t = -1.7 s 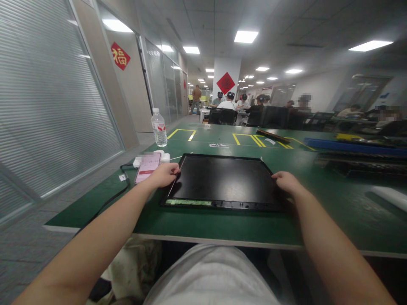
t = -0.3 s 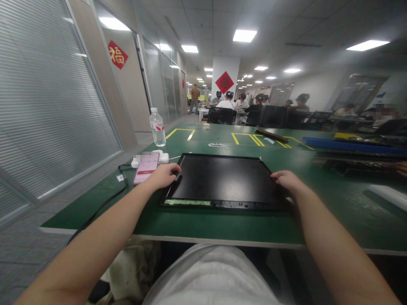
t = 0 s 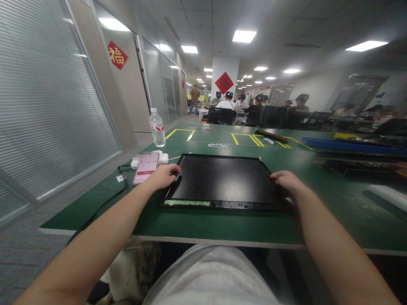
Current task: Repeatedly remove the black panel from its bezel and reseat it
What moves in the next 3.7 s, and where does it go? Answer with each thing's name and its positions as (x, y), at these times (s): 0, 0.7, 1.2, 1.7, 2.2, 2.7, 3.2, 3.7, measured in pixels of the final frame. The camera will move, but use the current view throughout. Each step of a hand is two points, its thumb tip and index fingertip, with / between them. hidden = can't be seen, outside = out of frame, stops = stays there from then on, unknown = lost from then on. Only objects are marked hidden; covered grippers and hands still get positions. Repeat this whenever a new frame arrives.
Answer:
left hand: (173, 178)/(181, 173) (173, 178)/(178, 179) (173, 178)/(181, 171) (176, 177)/(182, 165) (177, 171)/(178, 159) (180, 166)/(175, 155) (181, 169)/(183, 163) (185, 172)/(184, 169)

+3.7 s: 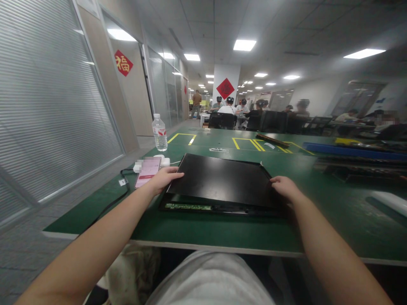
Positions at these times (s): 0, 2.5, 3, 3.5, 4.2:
flat black display panel: (224, 180) hidden (296, 169) (297, 169) (293, 168)
left hand: (186, 176)/(185, 173) (172, 156)/(183, 165) (177, 158)/(184, 168) (182, 162)/(185, 169) (184, 165)/(185, 171)

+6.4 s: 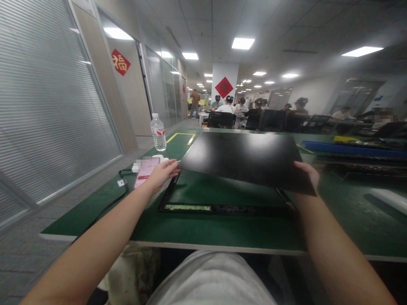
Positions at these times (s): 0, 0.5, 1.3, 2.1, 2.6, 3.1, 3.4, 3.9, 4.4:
flat black display panel: (244, 158) (240, 161) (226, 162) (227, 165) (226, 171) stops
left hand: (180, 164)/(178, 162) (181, 164)/(181, 164) (179, 164)/(181, 159) (185, 172)/(181, 163) (188, 177)/(185, 168) (188, 178)/(184, 170) (187, 179)/(185, 165) (187, 178)/(184, 166) (186, 180)/(182, 168)
right hand: (294, 164)/(294, 160) (291, 165)/(291, 162) (276, 166)/(270, 164) (270, 173)/(269, 170) (268, 174)/(267, 174) (267, 173)/(267, 173) stops

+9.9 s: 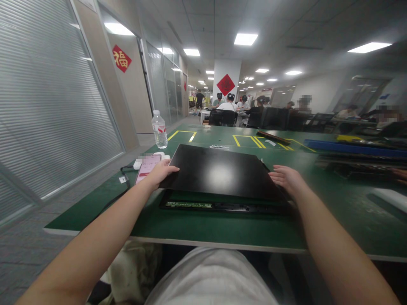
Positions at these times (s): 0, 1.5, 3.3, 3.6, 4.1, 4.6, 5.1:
left hand: (181, 170)/(180, 165) (184, 173)/(187, 162) (184, 170)/(188, 163) (184, 171)/(187, 163) (184, 172)/(188, 163) (184, 172)/(186, 164) (185, 173)/(183, 164)
right hand: (273, 171)/(273, 167) (273, 173)/(273, 172) (274, 176)/(272, 174) (278, 174)/(276, 173) (274, 182)/(270, 181) stops

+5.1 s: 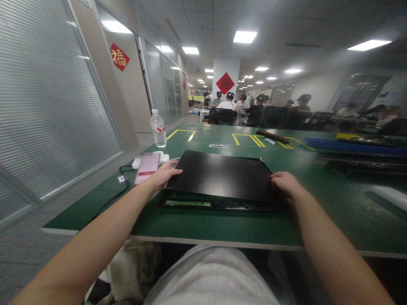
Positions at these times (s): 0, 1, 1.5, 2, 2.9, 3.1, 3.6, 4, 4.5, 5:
left hand: (184, 172)/(182, 163) (183, 169)/(187, 158) (183, 170)/(188, 158) (183, 171)/(187, 159) (185, 168)/(186, 160) (185, 169)/(184, 162) (186, 175)/(185, 169) (185, 177)/(184, 174) (184, 178)/(183, 173) unknown

